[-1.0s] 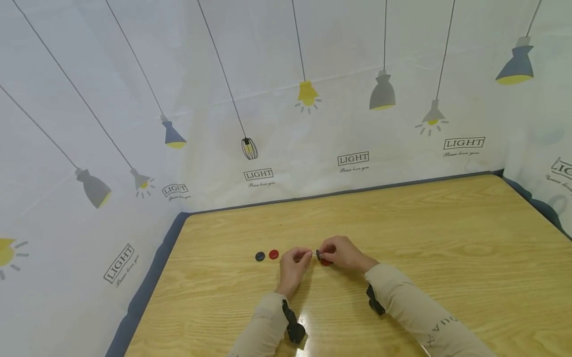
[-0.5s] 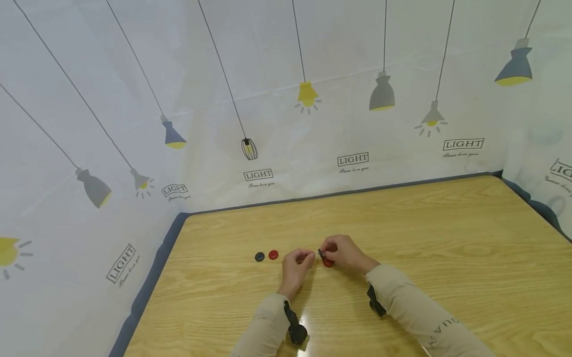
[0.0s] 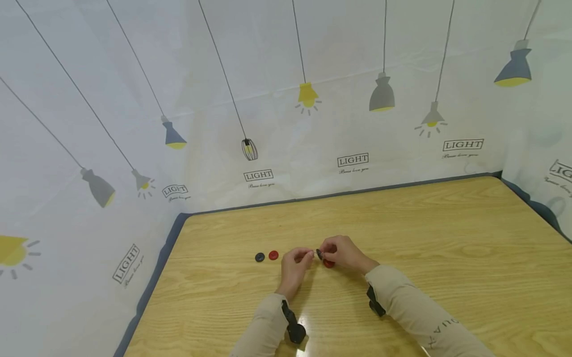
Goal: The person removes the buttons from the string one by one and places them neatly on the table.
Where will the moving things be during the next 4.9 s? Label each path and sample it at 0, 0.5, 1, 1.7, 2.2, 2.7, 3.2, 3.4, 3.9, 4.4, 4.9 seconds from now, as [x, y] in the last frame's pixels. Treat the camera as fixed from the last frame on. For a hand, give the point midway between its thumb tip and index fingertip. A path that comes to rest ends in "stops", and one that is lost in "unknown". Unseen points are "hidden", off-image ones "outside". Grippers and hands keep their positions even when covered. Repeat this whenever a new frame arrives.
dark blue button: [319, 254] [320, 253] [322, 252] [305, 253] [294, 255] [284, 253] stops
thin pale string: [316, 252] [316, 253] [317, 253] [317, 253] [312, 255] [309, 255] [316, 263] stops
left hand: [312, 248] [318, 249] [322, 248] [307, 248] [295, 250] [287, 249] [287, 246] [288, 246] [289, 247] [289, 249] [299, 241]
right hand: [320, 250] [320, 248] [322, 247] [328, 247] [331, 250] [335, 253] [337, 253] [337, 253] [337, 253] [336, 252] [329, 248]

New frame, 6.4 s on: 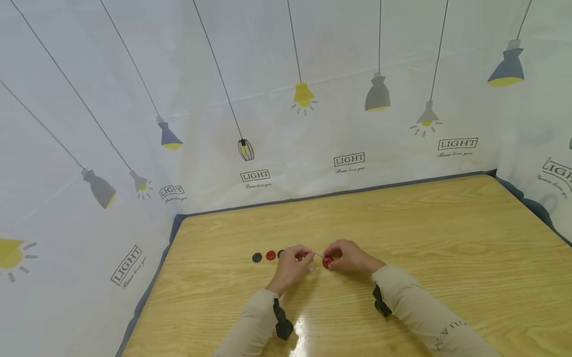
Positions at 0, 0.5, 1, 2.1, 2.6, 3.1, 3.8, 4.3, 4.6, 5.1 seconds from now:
red button: [328, 263] [327, 263] [325, 262] [324, 265] [324, 265] [323, 263] [321, 262] [321, 258] stops
thin pale string: [317, 256] [315, 257] [311, 259] [313, 272] [314, 273] [310, 276] stops
right hand: [325, 257] [325, 258] [322, 258] [318, 255] [319, 255] [321, 261] [318, 260] [317, 257] [316, 256] [314, 253]

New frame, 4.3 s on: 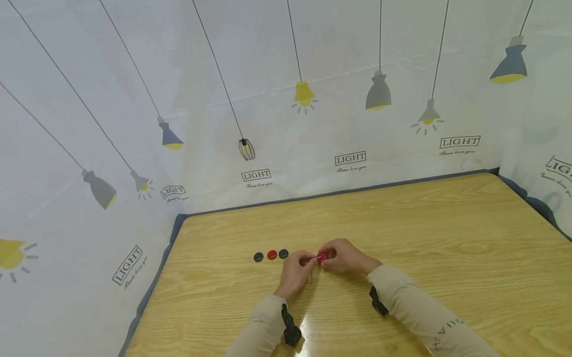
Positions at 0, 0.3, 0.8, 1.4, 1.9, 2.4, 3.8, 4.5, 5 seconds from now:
red button: [322, 258] [320, 255] [319, 254] [319, 253] [319, 254] [317, 261] [315, 258] stops

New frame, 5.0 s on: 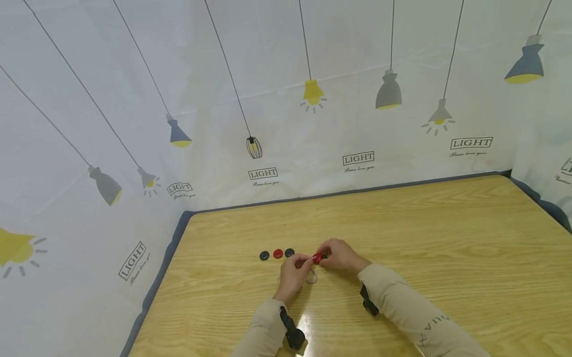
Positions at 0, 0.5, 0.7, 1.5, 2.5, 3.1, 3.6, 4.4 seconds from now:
red button: [317, 259] [316, 259] [316, 259] [314, 259] [315, 259] [318, 259] [320, 256] [306, 256]
thin pale string: [312, 279] [312, 278] [312, 279] [312, 279] [312, 279] [312, 278] [319, 270] [316, 261]

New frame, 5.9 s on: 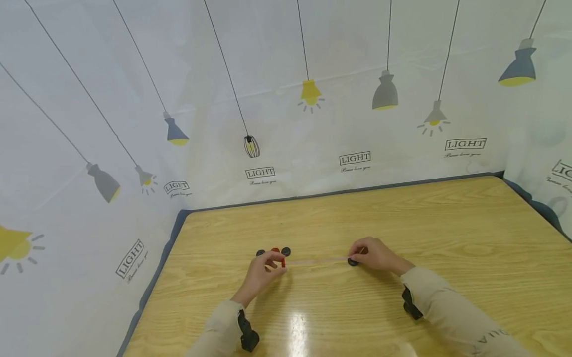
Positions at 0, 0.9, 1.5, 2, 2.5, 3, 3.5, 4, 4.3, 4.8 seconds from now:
red button: [283, 263] [298, 250] stops
thin pale string: [316, 261] [322, 268] [322, 269] [321, 270] [297, 275] stops
left hand: [286, 259] [301, 247] [303, 247] [303, 247] [338, 251] [346, 253] [343, 253] stops

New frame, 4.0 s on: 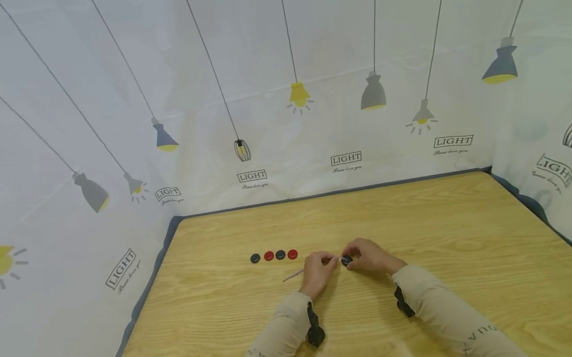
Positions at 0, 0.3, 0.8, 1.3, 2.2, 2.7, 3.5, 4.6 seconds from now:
dark blue button: [347, 261] [345, 258] [342, 255] [338, 253] [330, 251] [334, 249] [327, 254] [317, 257]
thin pale string: [296, 275] [295, 275] [293, 276] [294, 278] [292, 277] [332, 258] [338, 249] [351, 250]
left hand: [336, 255] [335, 255] [334, 253] [333, 253] [331, 248] [330, 248] [330, 250] [319, 254]
right hand: [343, 257] [342, 255] [337, 253] [332, 251] [329, 247] [333, 244] [343, 241] [378, 238]

